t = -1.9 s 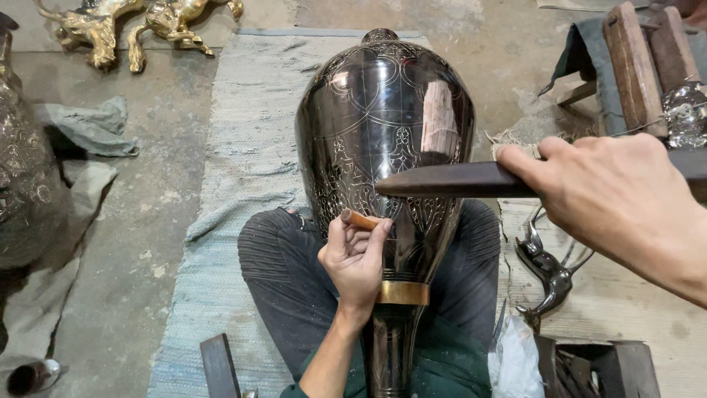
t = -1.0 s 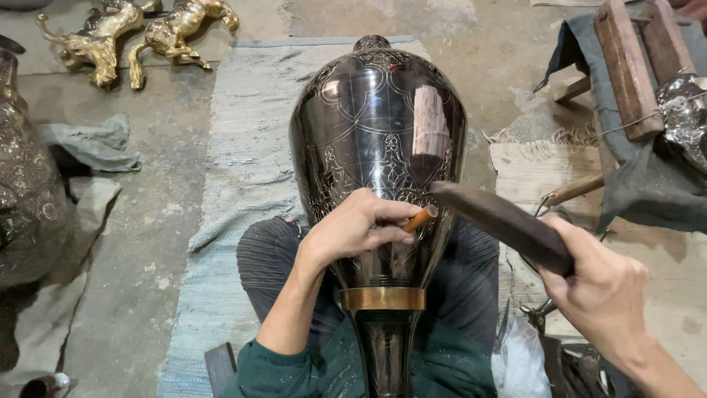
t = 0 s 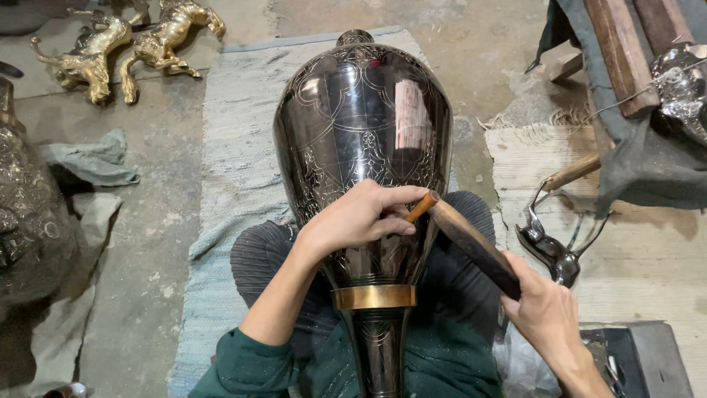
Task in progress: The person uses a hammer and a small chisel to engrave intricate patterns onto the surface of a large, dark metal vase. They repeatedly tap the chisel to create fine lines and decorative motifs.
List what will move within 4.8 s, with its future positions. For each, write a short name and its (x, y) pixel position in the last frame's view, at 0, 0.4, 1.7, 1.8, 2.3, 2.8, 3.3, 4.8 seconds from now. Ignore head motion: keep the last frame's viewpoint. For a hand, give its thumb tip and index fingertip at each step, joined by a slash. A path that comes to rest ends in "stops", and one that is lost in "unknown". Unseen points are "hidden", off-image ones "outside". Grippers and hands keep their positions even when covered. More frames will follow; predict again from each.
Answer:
dark wooden mallet stick: (499, 271) (540, 237) (514, 205) (525, 209) (520, 281) (520, 259) (539, 216) (501, 164)
small orange-handled chisel: (419, 209) (426, 215) (380, 214) (392, 210) (432, 230) (379, 193) (385, 195) (358, 195)
left hand: (413, 229)/(431, 191) (414, 233)/(437, 200) (390, 226)/(377, 199) (400, 225)/(386, 192) (416, 247)/(439, 228) (379, 217)/(385, 172) (382, 215)/(394, 176) (366, 210)/(356, 175)
right hand: (501, 291)/(506, 251) (521, 249)/(536, 214) (535, 221)/(513, 172) (555, 238)/(534, 182) (516, 304)/(527, 263) (495, 280)/(513, 254) (511, 240)/(530, 216) (518, 193)/(491, 139)

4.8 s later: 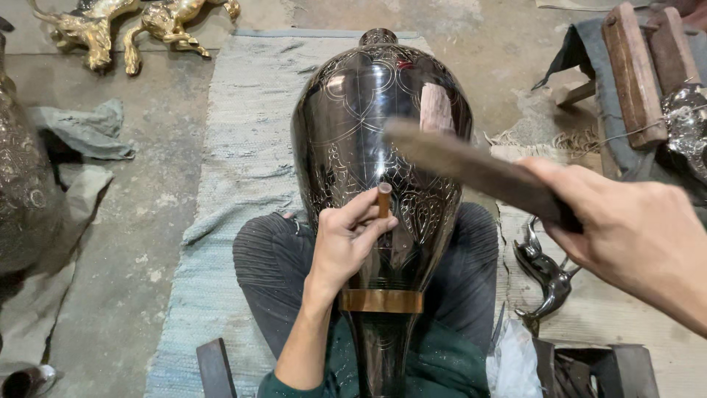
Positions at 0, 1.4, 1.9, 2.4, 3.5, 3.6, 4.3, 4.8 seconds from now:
dark wooden mallet stick: (530, 190) (483, 172) (503, 175) (498, 177) (550, 260) (536, 262) (547, 270) (550, 232)
small orange-handled chisel: (383, 202) (351, 224) (376, 211) (373, 212) (400, 217) (400, 216) (423, 233) (405, 223)
left hand: (389, 218)/(384, 183) (373, 223)/(356, 219) (387, 222)/(378, 203) (388, 223)/(379, 210) (400, 239)/(411, 191) (399, 235)/(408, 193) (410, 248)/(435, 220) (400, 241)/(409, 207)
right hand: (543, 220)/(523, 165) (524, 193)/(482, 136) (540, 170)/(488, 135) (542, 184)/(496, 143) (546, 281)/(553, 230) (538, 282)/(534, 235) (543, 286)/(544, 241) (541, 253)/(545, 195)

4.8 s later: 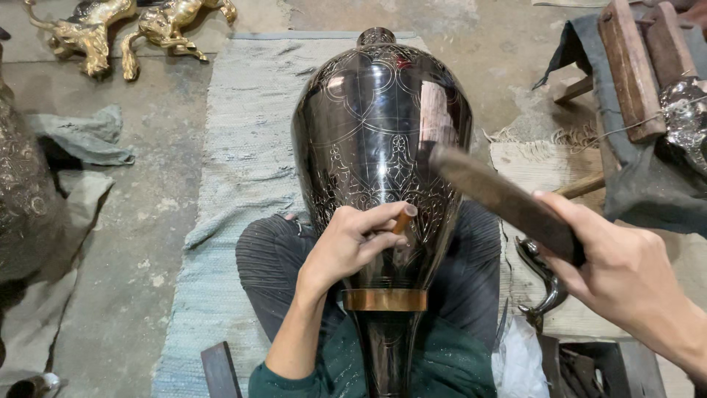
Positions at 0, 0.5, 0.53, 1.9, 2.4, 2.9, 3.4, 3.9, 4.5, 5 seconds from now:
dark wooden mallet stick: (547, 227) (495, 187) (484, 187) (513, 185) (542, 228) (548, 296) (517, 304) (540, 292) (544, 243) (535, 261)
small orange-handled chisel: (403, 221) (359, 237) (361, 236) (375, 222) (407, 220) (437, 248) (433, 250) (423, 223) (410, 218) (414, 233)
left hand: (399, 239)/(407, 205) (377, 237)/(363, 222) (377, 237)/(365, 223) (391, 232)/(383, 217) (407, 240)/(409, 205) (422, 263)/(446, 241) (417, 262)/(442, 244) (410, 241)/(439, 208) (405, 238)/(419, 200) (407, 247)/(427, 217)
right hand: (538, 248)/(542, 190) (502, 186)/(432, 158) (504, 192)/(440, 155) (541, 194)/(500, 154) (568, 263)/(542, 201) (524, 305)/(557, 267) (514, 321)/(523, 283) (510, 300)/(540, 268) (548, 263)/(553, 211) (543, 281)/(533, 234)

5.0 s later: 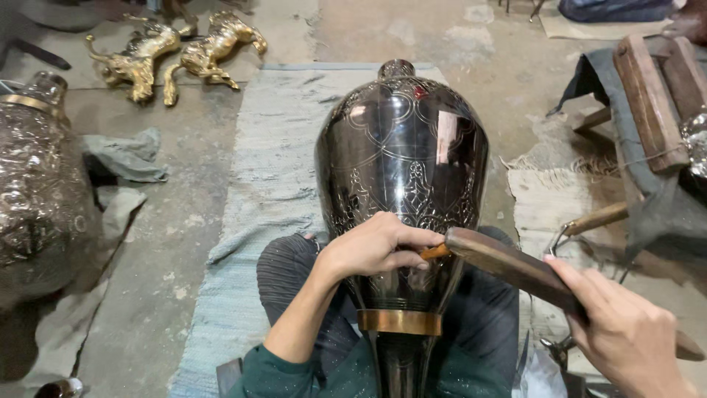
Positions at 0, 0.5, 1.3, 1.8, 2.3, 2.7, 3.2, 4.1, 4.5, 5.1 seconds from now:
dark wooden mallet stick: (558, 287) (524, 215) (514, 198) (523, 228) (531, 297) (551, 294) (569, 290) (537, 217) (557, 225) (548, 220)
small orange-handled chisel: (434, 252) (387, 233) (381, 238) (356, 231) (458, 231) (463, 242) (464, 242) (406, 238) (405, 235) (418, 233)
left hand: (427, 266)/(447, 237) (402, 248)/(392, 224) (397, 247)/(386, 231) (378, 234)/(365, 224) (448, 251)/(468, 216) (449, 256)/(472, 231) (449, 257)/(476, 234) (417, 248)/(405, 228) (419, 242)/(404, 222) (428, 245)/(419, 221)
right hand: (567, 308)/(555, 260) (532, 234)/(503, 172) (525, 198)/(464, 162) (548, 238)/(504, 197) (526, 309)/(532, 266) (548, 308)/(552, 266) (542, 303)/(564, 268) (543, 234)/(519, 177) (568, 230)/(525, 189) (553, 237)/(529, 175)

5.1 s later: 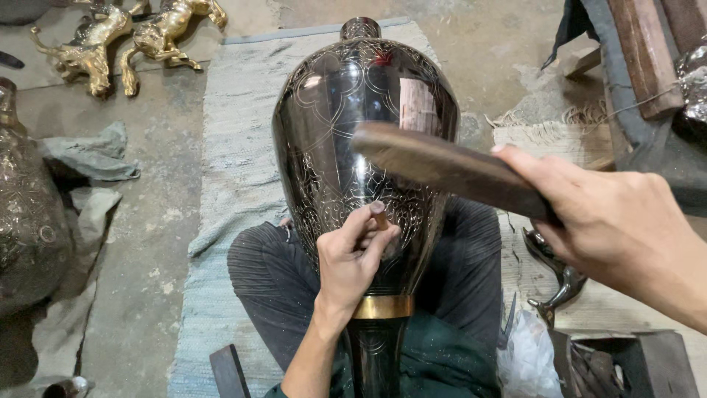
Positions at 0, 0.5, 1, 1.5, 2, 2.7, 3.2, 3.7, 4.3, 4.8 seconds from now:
dark wooden mallet stick: (519, 190) (541, 211) (553, 266) (523, 275) (547, 256) (531, 236) (491, 247) (540, 222) (516, 221) (537, 231)
small orange-handled chisel: (380, 217) (400, 217) (431, 217) (398, 219) (415, 229) (373, 244) (366, 242) (360, 240) (367, 244) (384, 235)
left hand: (393, 227)/(380, 203) (407, 229)/(399, 205) (425, 238)/(440, 209) (401, 239)/(404, 200) (410, 247)/(425, 216) (388, 245)/(379, 226) (371, 254)/(366, 256) (377, 240)/(365, 231) (383, 245)/(375, 238) (395, 240)/(387, 236)
right hand: (526, 208)/(494, 138) (572, 237)/(530, 179) (525, 279)/(551, 236) (521, 290)/(510, 237) (532, 265)/(532, 208) (560, 240)/(506, 203) (512, 246)/(462, 196) (555, 233)/(502, 189) (527, 228)/(484, 180) (562, 234)/(526, 193)

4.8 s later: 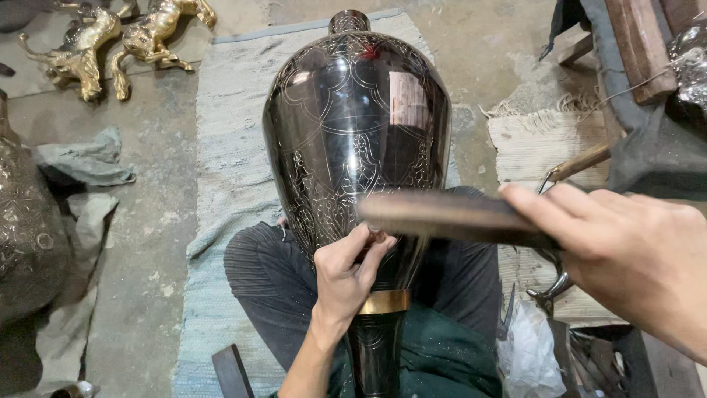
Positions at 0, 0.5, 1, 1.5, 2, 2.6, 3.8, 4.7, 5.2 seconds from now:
dark wooden mallet stick: (530, 223) (544, 274) (552, 271) (497, 302) (541, 290) (547, 284) (545, 223) (545, 291) (527, 288)
small orange-handled chisel: (377, 233) (423, 230) (424, 230) (433, 211) (444, 229) (423, 206) (382, 240) (449, 235) (443, 234)
left hand: (388, 238)/(380, 234) (418, 248)/(430, 224) (414, 250)/(426, 227) (424, 234)/(445, 191) (431, 244)/(460, 220) (420, 223)/(432, 190) (400, 233)/(391, 219) (434, 252)/(454, 228) (430, 251)/(447, 227)
right hand: (555, 226)/(518, 186) (540, 286)/(540, 240) (524, 284)/(550, 247) (486, 326)/(500, 279) (510, 297)/(539, 269) (526, 296)/(550, 251) (567, 212)/(513, 185) (527, 292)/(551, 254) (513, 299)/(532, 258)

